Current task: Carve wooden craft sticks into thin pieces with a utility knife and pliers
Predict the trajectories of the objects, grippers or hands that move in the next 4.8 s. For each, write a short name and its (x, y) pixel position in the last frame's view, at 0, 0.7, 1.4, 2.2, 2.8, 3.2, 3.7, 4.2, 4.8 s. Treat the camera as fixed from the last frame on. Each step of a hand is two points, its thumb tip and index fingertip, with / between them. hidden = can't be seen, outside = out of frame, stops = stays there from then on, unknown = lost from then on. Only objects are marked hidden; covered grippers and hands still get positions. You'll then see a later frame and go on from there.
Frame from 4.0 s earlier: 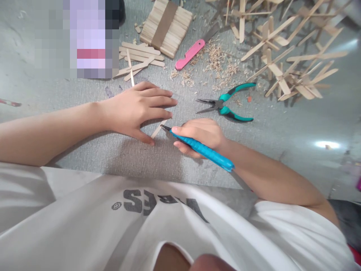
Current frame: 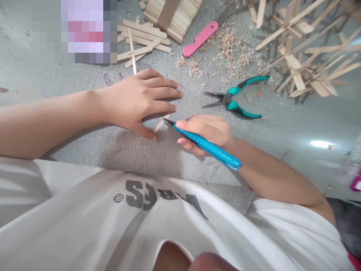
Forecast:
blue utility knife: (204, 144) (203, 144) (205, 145) (203, 144) (203, 144) (205, 144) (207, 146) (215, 153) (207, 149)
left hand: (158, 140)/(174, 119) (160, 140)/(175, 119) (158, 139)/(175, 117) (159, 140)/(174, 119) (160, 140)/(174, 118) (160, 140)/(173, 119) (160, 139)/(172, 117) (160, 139)/(173, 115) (165, 134)/(167, 111)
right hand: (178, 140)/(175, 128) (179, 139)/(175, 130) (181, 141)/(177, 132) (177, 142)/(175, 129) (178, 142)/(173, 126) (179, 139)/(173, 132) (181, 140)/(177, 134) (185, 143)/(181, 137) (182, 142)/(177, 133)

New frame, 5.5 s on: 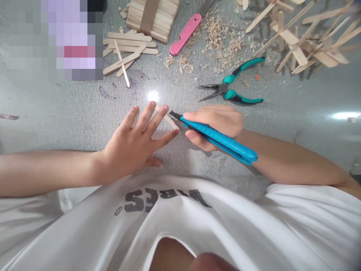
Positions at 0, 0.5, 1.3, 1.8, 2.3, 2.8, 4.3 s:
blue utility knife: (213, 135) (206, 138) (199, 150) (203, 150) (203, 150) (206, 151) (208, 140)
right hand: (185, 133)/(179, 121) (181, 137)/(174, 124) (176, 137)/(172, 130) (179, 135)/(173, 132) (179, 136)/(175, 131) (181, 137)/(177, 132) (181, 133)/(177, 123)

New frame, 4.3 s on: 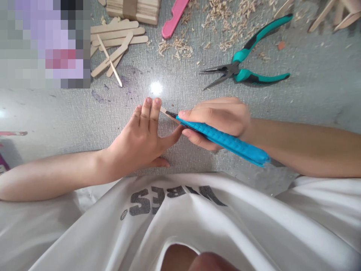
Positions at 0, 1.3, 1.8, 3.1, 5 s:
blue utility knife: (217, 136) hidden (216, 137) (217, 145) (217, 146)

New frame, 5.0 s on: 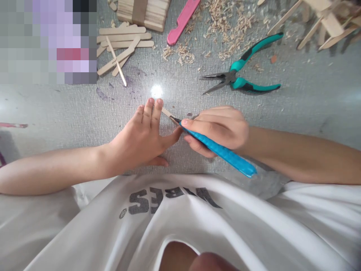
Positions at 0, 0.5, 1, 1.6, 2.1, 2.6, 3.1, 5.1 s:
blue utility knife: (214, 146) (214, 142) (214, 142) (217, 139) (216, 143) (217, 144) hidden (224, 139)
right hand: (189, 138)/(184, 132) (186, 132)/(178, 124) (186, 132)/(179, 122) (186, 132)/(179, 124) (186, 132)/(181, 127) (188, 134)/(182, 128) unknown

